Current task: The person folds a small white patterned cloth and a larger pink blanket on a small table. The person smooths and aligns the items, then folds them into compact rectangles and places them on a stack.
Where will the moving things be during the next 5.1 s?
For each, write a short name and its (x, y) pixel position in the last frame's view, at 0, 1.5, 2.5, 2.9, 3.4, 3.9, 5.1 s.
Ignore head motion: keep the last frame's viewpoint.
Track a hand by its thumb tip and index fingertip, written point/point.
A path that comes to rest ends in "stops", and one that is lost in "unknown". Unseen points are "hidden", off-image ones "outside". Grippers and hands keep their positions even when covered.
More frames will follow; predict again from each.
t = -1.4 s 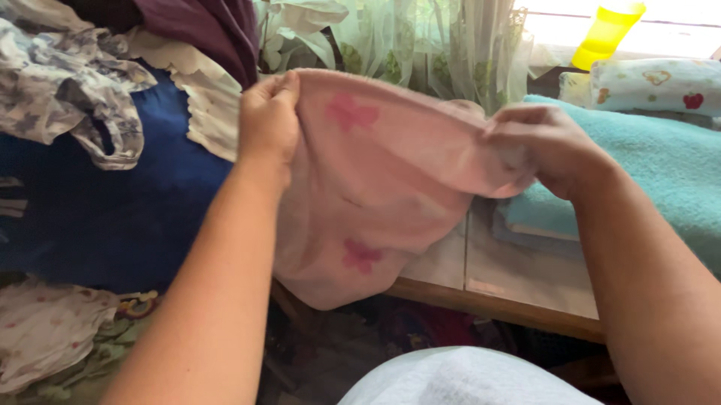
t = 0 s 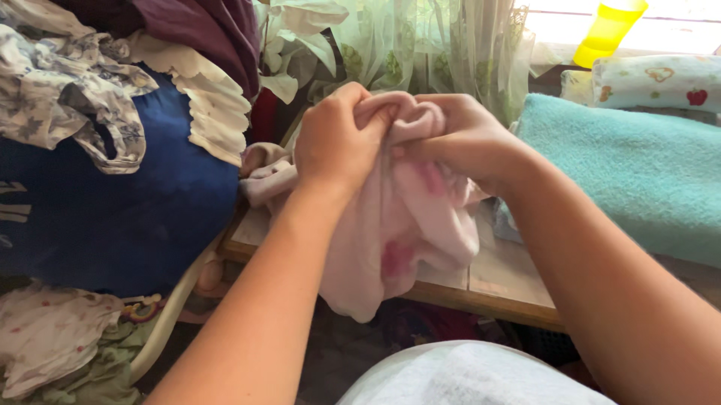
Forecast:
pink patterned blanket: (389, 208) (392, 197) (411, 190) (412, 185) (409, 198) (419, 175) (411, 208)
left hand: (396, 104)/(373, 112) (343, 101)/(344, 94) (396, 146)/(373, 131) (372, 142)/(364, 133) (399, 118)/(390, 122) (325, 122)/(323, 119) (434, 74)/(428, 66)
right hand: (403, 151)/(386, 116) (469, 85)/(476, 50) (469, 101)/(469, 74) (496, 74)/(498, 49) (448, 111)/(448, 87) (537, 69)/(552, 58) (408, 125)/(386, 56)

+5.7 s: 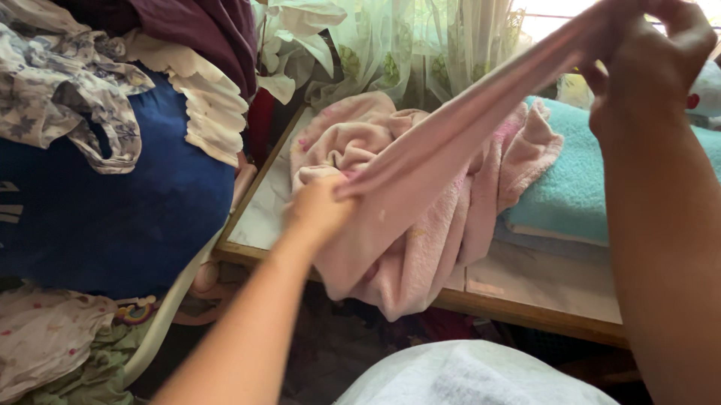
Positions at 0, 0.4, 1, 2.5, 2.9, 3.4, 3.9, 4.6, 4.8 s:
pink patterned blanket: (417, 197) (383, 193) (364, 163) (400, 164) (398, 190) (385, 183) (405, 206) (415, 184) (420, 184)
left hand: (352, 194)/(347, 188) (284, 87)/(285, 92) (408, 123)/(409, 119) (284, 30)/(287, 49) (366, 82)/(386, 87) (245, 39)/(262, 55) (397, 88)/(393, 101) (383, 193)/(354, 156) (415, 163)/(382, 124)
right hand: (628, 4)/outside (441, 184)/(446, 181) (405, 124)/(396, 123) (589, 83)/(579, 64) (455, 64)/(423, 72) (467, 105)/(463, 79) (393, 109)/(381, 73) (517, 34)/(501, 30) (492, 53)/(486, 43)

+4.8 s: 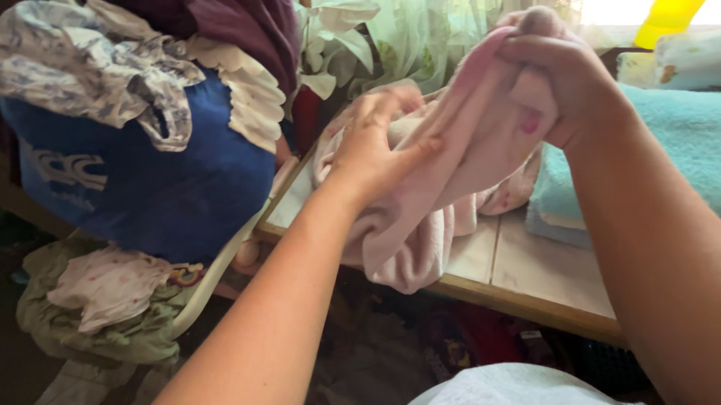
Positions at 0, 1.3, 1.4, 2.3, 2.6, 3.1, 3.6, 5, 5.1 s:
pink patterned blanket: (445, 169) (448, 158) (432, 147) (411, 187) (424, 184) (449, 158) (441, 165) (426, 167) (421, 156)
left hand: (440, 149)/(413, 115) (345, 128)/(342, 124) (310, 68)/(310, 72) (390, 103)/(375, 112) (420, 140)/(407, 132) (358, 117)/(352, 113) (377, 41)/(381, 69) (347, 82)/(331, 69) (334, 30)/(306, 25)
right hand: (512, 45)/(507, 36) (555, 16)/(556, 19) (551, 16)/(551, 13) (390, 103)/(371, 85) (453, 119)/(434, 81) (611, 31)/(624, 38) (544, 44)/(568, 47) (504, 55)/(516, 28) (508, 36)/(515, 23)

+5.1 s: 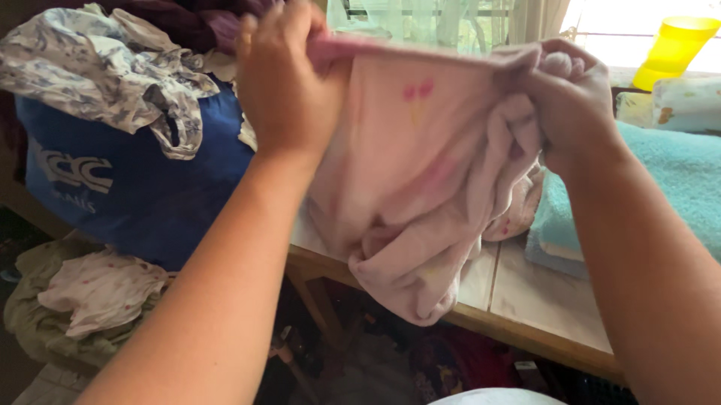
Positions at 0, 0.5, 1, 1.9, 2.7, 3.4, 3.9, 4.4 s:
pink patterned blanket: (422, 180) (427, 204) (426, 201) (431, 178) (420, 208) (448, 198) (446, 163) (466, 170)
left hand: (345, 58)/(319, 52) (421, 115)/(415, 99) (394, 188)/(394, 171) (365, 29)/(337, 33) (430, 87)/(433, 102) (391, 197)/(407, 159) (329, 32)/(337, 33) (370, 150)/(370, 142)
right hand: (510, 71)/(517, 60) (431, 131)/(402, 84) (465, 114)/(462, 82) (523, 55)/(540, 58) (432, 133)/(421, 96) (526, 97)/(523, 69) (554, 52)/(554, 38) (623, 14)/(600, 6)

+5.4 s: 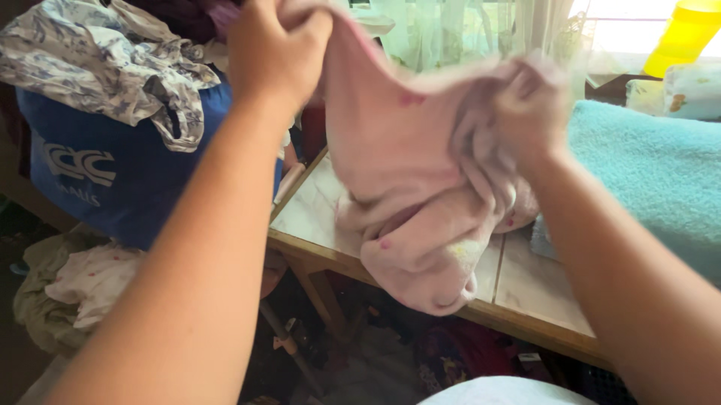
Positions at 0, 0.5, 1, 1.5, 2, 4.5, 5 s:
pink patterned blanket: (422, 174) (438, 161) (447, 200) (433, 179) (438, 177) (429, 143) (441, 211)
left hand: (316, 6)/(293, 6) (304, 35)/(291, 73) (498, 130)/(468, 71) (375, 79)/(365, 62) (163, 17)/(165, 18) outside (389, 193)/(343, 147)
right hand: (502, 86)/(496, 76) (565, 61)/(552, 54) (488, 51)/(469, 43) (514, 54)/(513, 38) (635, 74)/(619, 67) outside (456, 192)/(480, 172)

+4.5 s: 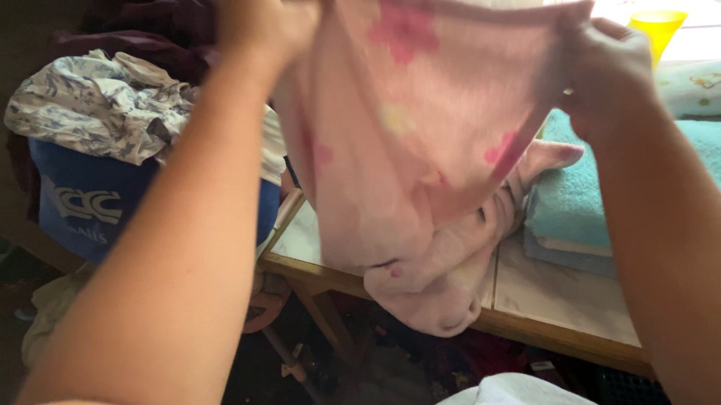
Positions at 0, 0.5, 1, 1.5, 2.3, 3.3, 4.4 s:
pink patterned blanket: (417, 163) (436, 226) (447, 208) (425, 189) (407, 171) (378, 183) (420, 236)
left hand: (318, 22)/(310, 11) (386, 212)/(340, 170) (419, 218)/(414, 209) (375, 139)/(361, 137) (360, 35)/(342, 27) (363, 48)/(358, 42) (246, 138)/(218, 136)
right hand: (573, 9)/(554, 24) (448, 207)/(471, 187) (466, 188)/(461, 185) (498, 79)/(503, 80) (456, 66)/(458, 69) (427, 93)/(423, 71) (563, 90)/(563, 74)

